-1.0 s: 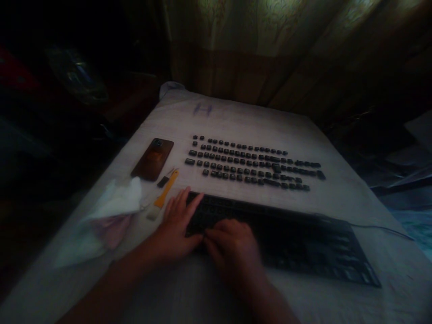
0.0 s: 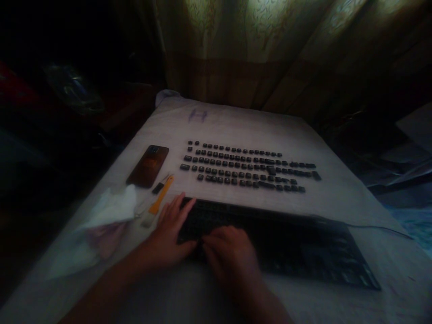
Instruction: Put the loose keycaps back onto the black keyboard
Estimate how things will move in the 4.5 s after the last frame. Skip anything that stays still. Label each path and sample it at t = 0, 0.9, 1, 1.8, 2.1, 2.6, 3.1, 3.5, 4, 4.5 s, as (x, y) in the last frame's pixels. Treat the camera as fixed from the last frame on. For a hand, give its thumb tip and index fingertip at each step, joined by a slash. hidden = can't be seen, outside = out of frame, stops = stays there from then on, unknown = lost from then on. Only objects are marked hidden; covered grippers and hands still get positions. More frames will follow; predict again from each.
small black keycap: (200, 177) (200, 177) (200, 177) (200, 177) (200, 177) (197, 176) (198, 180) (202, 185) (220, 244) (215, 248)
left hand: (190, 238)/(194, 201) (191, 223)/(198, 206) (187, 216)/(197, 211) (184, 209)/(191, 211) (184, 209)/(191, 212) (185, 210)/(191, 213) (186, 210)/(192, 213) (187, 211)/(192, 213) (189, 214)/(193, 201) (191, 217)/(194, 209)
right hand: (209, 243)/(200, 243) (217, 240)/(207, 240) (218, 240)/(206, 240) (222, 201)/(215, 203) (208, 180)/(204, 178) (199, 179)/(199, 179) (198, 179)/(198, 181) (203, 187)/(202, 185) (224, 245)/(219, 241) (219, 250)/(212, 246)

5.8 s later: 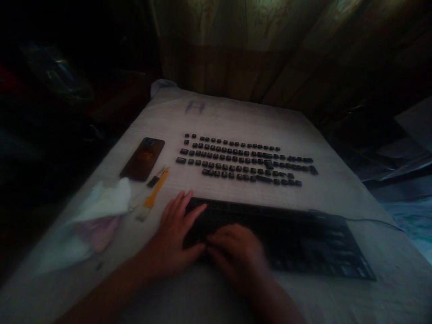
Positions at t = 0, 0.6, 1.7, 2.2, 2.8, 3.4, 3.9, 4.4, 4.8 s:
left hand: (197, 240)/(204, 207) (197, 240)/(204, 207) (196, 239)/(206, 206) (195, 238)/(206, 206) (195, 228)/(199, 201) (195, 224)/(198, 200) (205, 249)/(213, 240) (206, 249)/(214, 248) (206, 248)/(214, 249)
right hand: (213, 244)/(206, 241) (213, 245)/(205, 241) (214, 246)/(205, 242) (214, 242)/(205, 242) (228, 261)/(221, 251) (226, 258)/(222, 253) (274, 252)/(265, 245) (261, 258)/(254, 251) (263, 260)/(254, 252)

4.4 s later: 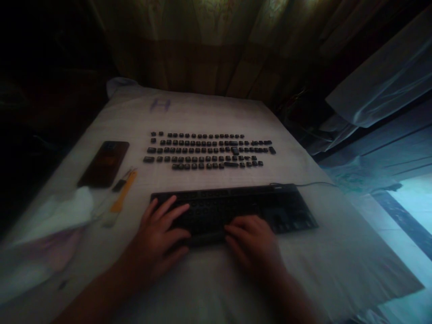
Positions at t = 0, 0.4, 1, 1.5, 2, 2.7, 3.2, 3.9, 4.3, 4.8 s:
left hand: (180, 239)/(188, 236) (180, 238)/(188, 237) (182, 240)/(187, 236) (184, 240)/(186, 242) (185, 241)/(188, 248) (185, 241)/(188, 250) (183, 242)/(187, 246) (186, 243)/(194, 245) (185, 239)/(193, 243) (184, 237)/(196, 241)
right hand: (230, 234)/(225, 229) (231, 235)/(225, 231) (232, 235)/(226, 233) (233, 234)/(228, 237) (242, 246)/(232, 247) (239, 245)/(232, 249) (239, 245)/(232, 251) (239, 244)/(234, 249) (240, 241)/(233, 242) (238, 241)/(229, 239)

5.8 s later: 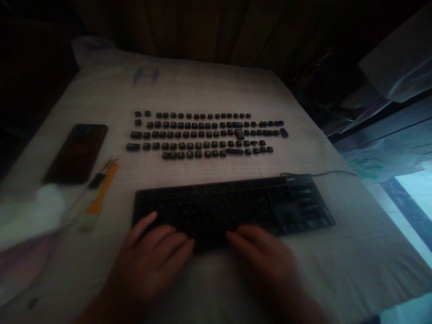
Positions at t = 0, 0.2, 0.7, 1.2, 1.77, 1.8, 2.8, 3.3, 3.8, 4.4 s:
left hand: (179, 251)/(193, 246) (184, 248)/(195, 245) (183, 247)/(193, 248) (184, 245)/(193, 246) (182, 246)/(193, 247) (183, 246)/(194, 247) (180, 251)/(184, 249) (182, 251)/(185, 248) (183, 250)/(186, 248) (183, 248)/(189, 247)
right hand: (242, 241)/(228, 238) (238, 243)/(227, 238) (236, 241)/(227, 239) (238, 255)/(229, 238) (241, 256)/(228, 238) stops

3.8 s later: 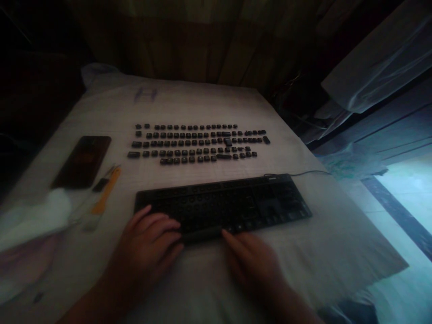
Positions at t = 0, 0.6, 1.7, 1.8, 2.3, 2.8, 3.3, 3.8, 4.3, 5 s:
left hand: (179, 240)/(182, 239) (179, 238)/(184, 238) (173, 260)/(186, 248) (173, 257)/(187, 245) (167, 253)/(179, 247) (132, 200)/(137, 196) (133, 203)/(139, 196) (134, 200)/(142, 190) (128, 195)/(139, 191) (154, 166)/(159, 161)
right hand: (232, 248)/(222, 233) (233, 248)/(219, 232) (233, 248)/(218, 233) (231, 247)/(219, 233) (232, 247)/(219, 234) (233, 230)/(222, 223) (262, 204)/(256, 196) (222, 183)/(218, 185) (223, 173)/(223, 184) (239, 167)/(232, 166)

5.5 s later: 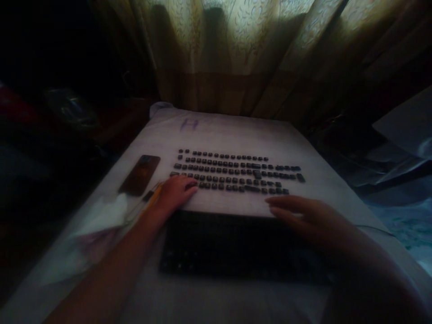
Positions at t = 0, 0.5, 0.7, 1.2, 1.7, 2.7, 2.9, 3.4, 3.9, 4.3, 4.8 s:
small black keycap: (196, 185) (196, 186) (196, 186) (226, 215) (230, 216) (225, 213) (226, 214) (234, 211) (218, 225) (206, 247) (202, 248)
left hand: (195, 187)/(196, 184) (195, 190)/(195, 187) (195, 189)/(193, 187) (220, 224)/(220, 216) (223, 225)/(225, 221) (221, 220)/(221, 219) (219, 222)/(221, 216) (202, 213)/(204, 214) (204, 205)/(206, 209) (200, 206)/(202, 207) (186, 238)/(194, 214)
right hand: (272, 210)/(264, 205) (269, 208)/(261, 204) (268, 209)/(260, 205) (245, 214)/(236, 212) (234, 221)/(231, 227) (230, 219)/(227, 219) (231, 218)/(229, 220) (239, 216)/(235, 217) (225, 231)/(224, 233) (211, 251)/(208, 249) (209, 253)/(204, 248)

